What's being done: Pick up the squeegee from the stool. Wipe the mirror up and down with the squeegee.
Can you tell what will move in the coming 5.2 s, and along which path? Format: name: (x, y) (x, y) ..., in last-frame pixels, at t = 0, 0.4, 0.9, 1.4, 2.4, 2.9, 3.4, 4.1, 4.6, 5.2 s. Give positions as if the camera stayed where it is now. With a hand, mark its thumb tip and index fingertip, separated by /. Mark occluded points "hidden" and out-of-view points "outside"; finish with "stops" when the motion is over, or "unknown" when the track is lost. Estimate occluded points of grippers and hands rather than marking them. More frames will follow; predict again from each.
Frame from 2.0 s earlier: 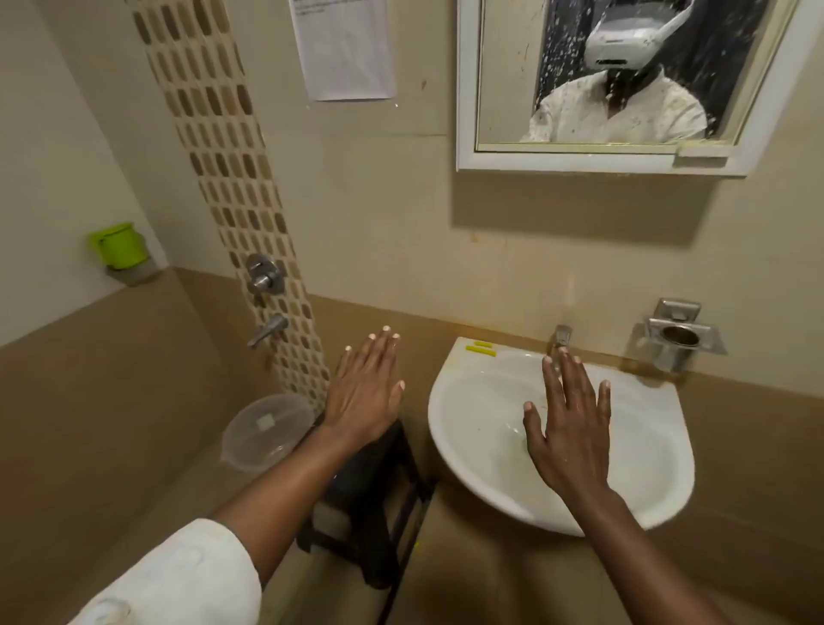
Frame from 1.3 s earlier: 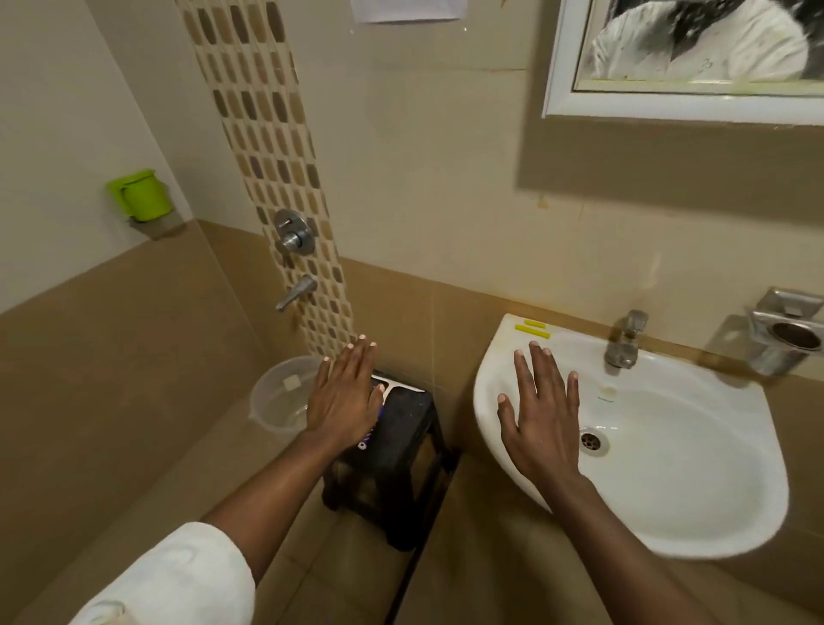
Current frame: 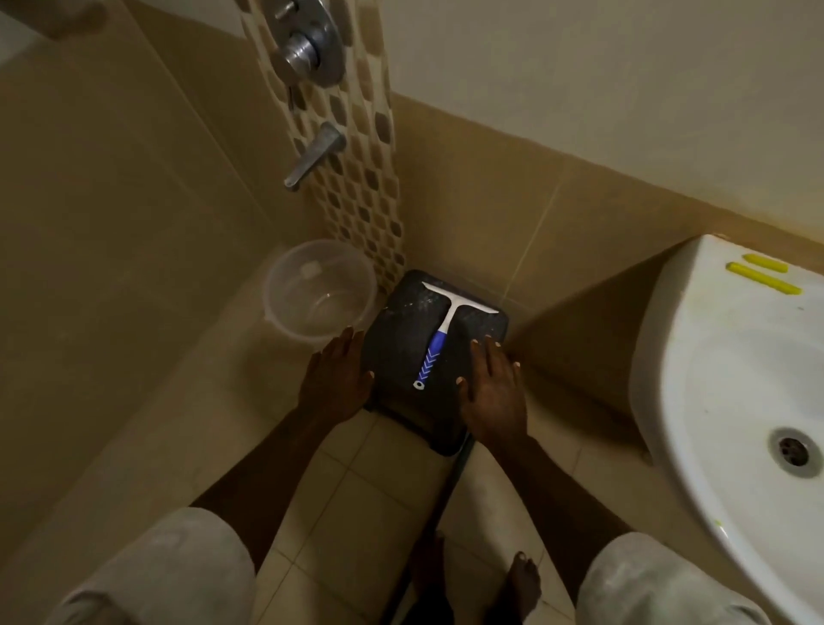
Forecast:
white squeegee with blue handle: (442, 331) (442, 331) (443, 331) (442, 333) (477, 272) (547, 254) outside hidden hidden hidden
left hand: (370, 371)/(356, 328) (402, 368)/(390, 330) (403, 359)/(392, 326) (404, 362)/(393, 328) (455, 296)/(467, 305) (544, 274)/(557, 309) outside unknown
right hand: (463, 375)/(477, 337) (446, 378)/(463, 349) (425, 353)/(444, 346) (423, 353)/(437, 357) (479, 308)/(473, 312) (564, 304)/(551, 328) outside unknown

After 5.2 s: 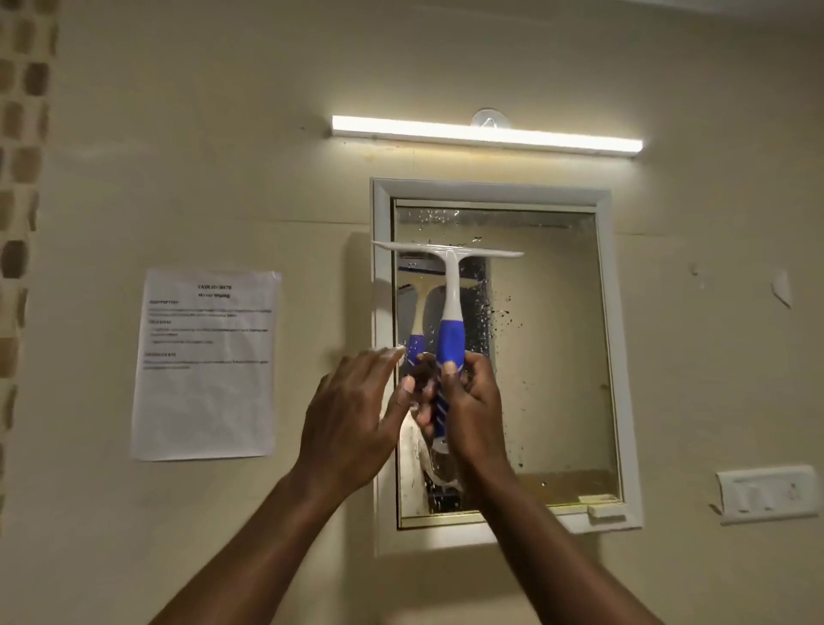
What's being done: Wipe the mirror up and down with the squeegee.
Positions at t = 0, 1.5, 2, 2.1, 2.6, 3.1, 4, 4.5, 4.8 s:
white squeegee with blue handle: (452, 321) (476, 264) (477, 273) (476, 278) (473, 304) (476, 345) (484, 431) (489, 499) (491, 510)
left hand: (406, 379)/(402, 350) (392, 369)/(376, 328) (399, 382)/(381, 342) (399, 386)/(382, 346) (392, 396)/(376, 355) (403, 396)/(385, 347) (399, 445)/(379, 393) (394, 467)/(373, 415) (398, 475)/(375, 423)
right hand: (447, 360)/(438, 358) (471, 281)/(458, 305) (470, 288)/(461, 316) (471, 293)/(460, 321) (470, 321)/(456, 348) (474, 362)/(461, 391) (482, 450)/(471, 488) (486, 522)/(480, 567) (488, 535)/(480, 578)

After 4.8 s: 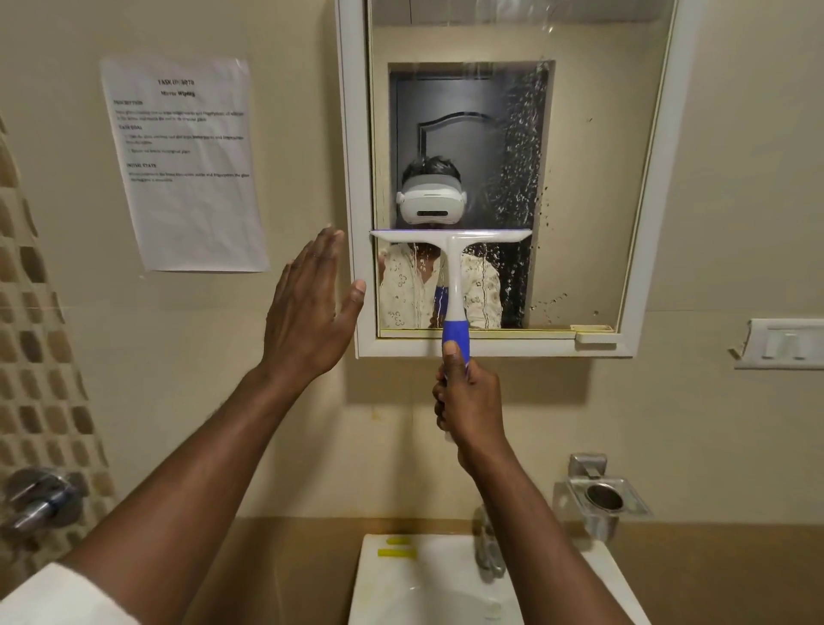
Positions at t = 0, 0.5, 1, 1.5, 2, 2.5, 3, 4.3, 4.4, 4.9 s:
white squeegee with blue handle: (456, 321) (452, 367) (454, 395) (453, 424) (453, 422) (504, 254) (543, 22) (546, 72) (547, 75) (546, 128)
left hand: (357, 280)/(338, 229) (353, 295)/(336, 245) (365, 308)/(348, 260) (371, 319)/(355, 271) (377, 314)/(359, 262) (385, 261)/(367, 207) (403, 170)/(385, 105) (436, 192)/(424, 128) (437, 194)/(424, 130) (443, 212)/(432, 145)
right hand: (448, 342)/(436, 377) (443, 388)/(436, 425) (446, 417)/(439, 454) (445, 445)/(439, 485) (446, 444)/(435, 479) (501, 275)/(477, 307) (537, 48)/(509, 96) (540, 91)/(517, 145) (541, 94)/(519, 147) (541, 147)/(519, 194)

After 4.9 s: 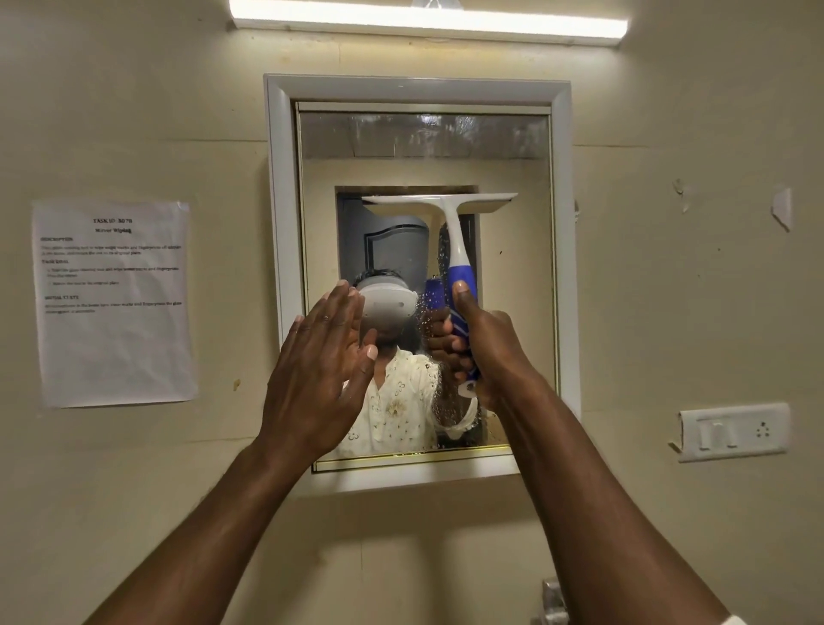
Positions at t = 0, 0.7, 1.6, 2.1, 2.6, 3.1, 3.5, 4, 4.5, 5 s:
white squeegee with blue handle: (460, 268) (466, 358) (467, 402) (471, 475) (472, 493) (475, 548) (477, 563) (482, 492) (507, 218) (499, 179)
left hand: (371, 347)/(356, 287) (375, 361)/(359, 304) (377, 400)/(362, 343) (381, 414)/(364, 355) (369, 422)/(353, 368) (383, 433)/(371, 379) (387, 440)/(371, 382) (389, 417)/(372, 355) (402, 313)/(387, 253) (400, 254)/(375, 196)
right hand: (458, 283)/(444, 325) (463, 376)/(449, 418) (464, 421)/(451, 466) (468, 495)/(458, 550) (467, 516)/(459, 572) (471, 573)/outside (473, 587)/outside (487, 520)/(468, 558) (508, 236)/(494, 260) (499, 196)/(486, 224)

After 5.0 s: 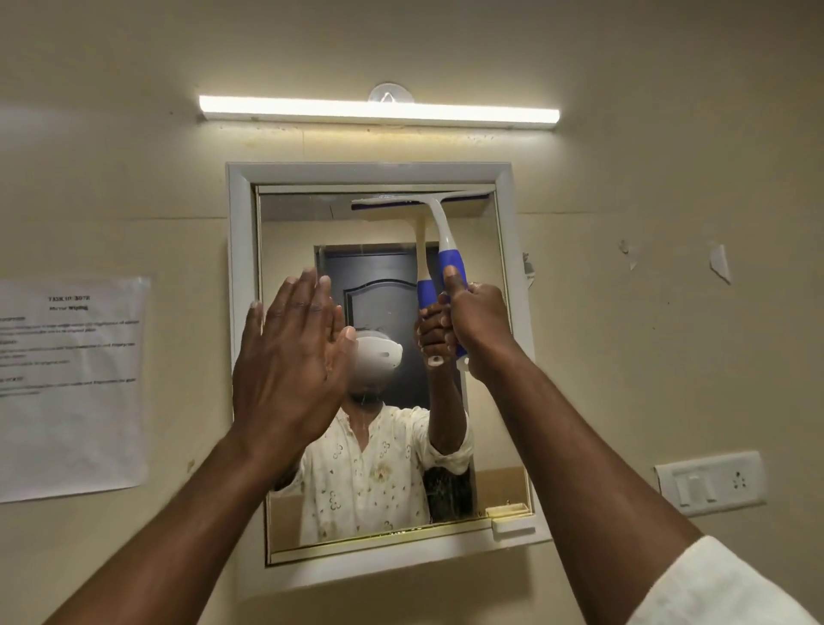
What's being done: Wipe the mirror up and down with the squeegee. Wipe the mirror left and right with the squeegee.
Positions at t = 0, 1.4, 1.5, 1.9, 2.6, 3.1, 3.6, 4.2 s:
white squeegee with blue handle: (448, 253) (479, 378) (483, 403) (501, 508) outside outside (470, 409) (361, 246)
left hand: (349, 331)/(325, 275) (393, 422)/(373, 357) (397, 433)/(378, 367) (395, 465)/(374, 399) (404, 524)/(380, 452) (400, 527)/(375, 452) (339, 478)/(316, 401) (270, 374)/(240, 303)
right hand: (448, 268)/(439, 293) (478, 398)/(464, 422) (482, 423)/(467, 452) (498, 533)/(485, 574) outside outside (481, 445)/(491, 423) (395, 273)/(380, 222)

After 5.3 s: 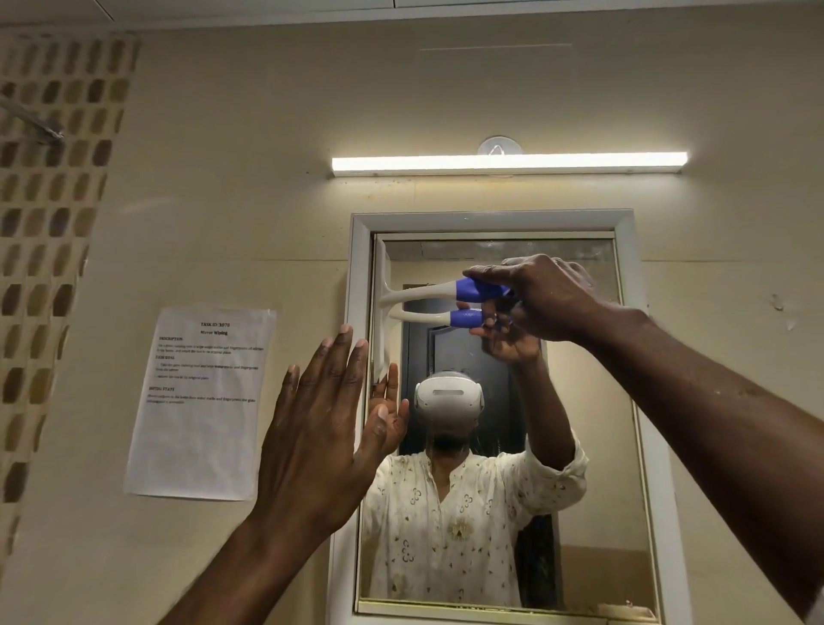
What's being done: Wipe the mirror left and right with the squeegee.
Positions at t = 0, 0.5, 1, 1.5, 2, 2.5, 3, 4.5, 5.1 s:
white squeegee with blue handle: (457, 290) (458, 293) (474, 293) (553, 283) (615, 282) (725, 275) (750, 274) (460, 365) (512, 375)
left hand: (385, 408)/(362, 338) (396, 412)/(374, 345) (405, 422)/(384, 356) (450, 425)/(431, 361) (511, 427)/(491, 357) (626, 424)/(602, 356) (653, 436)/(623, 366) (364, 456)/(341, 384) (403, 464)/(382, 394)
right hand: (492, 296)/(465, 257) (478, 303)/(468, 256) (488, 300)/(488, 265) (584, 294)/(568, 257) (639, 296)/(630, 261) (751, 291)/(738, 253) (781, 289)/(766, 249) (473, 379)/(472, 340) (526, 392)/(524, 349)

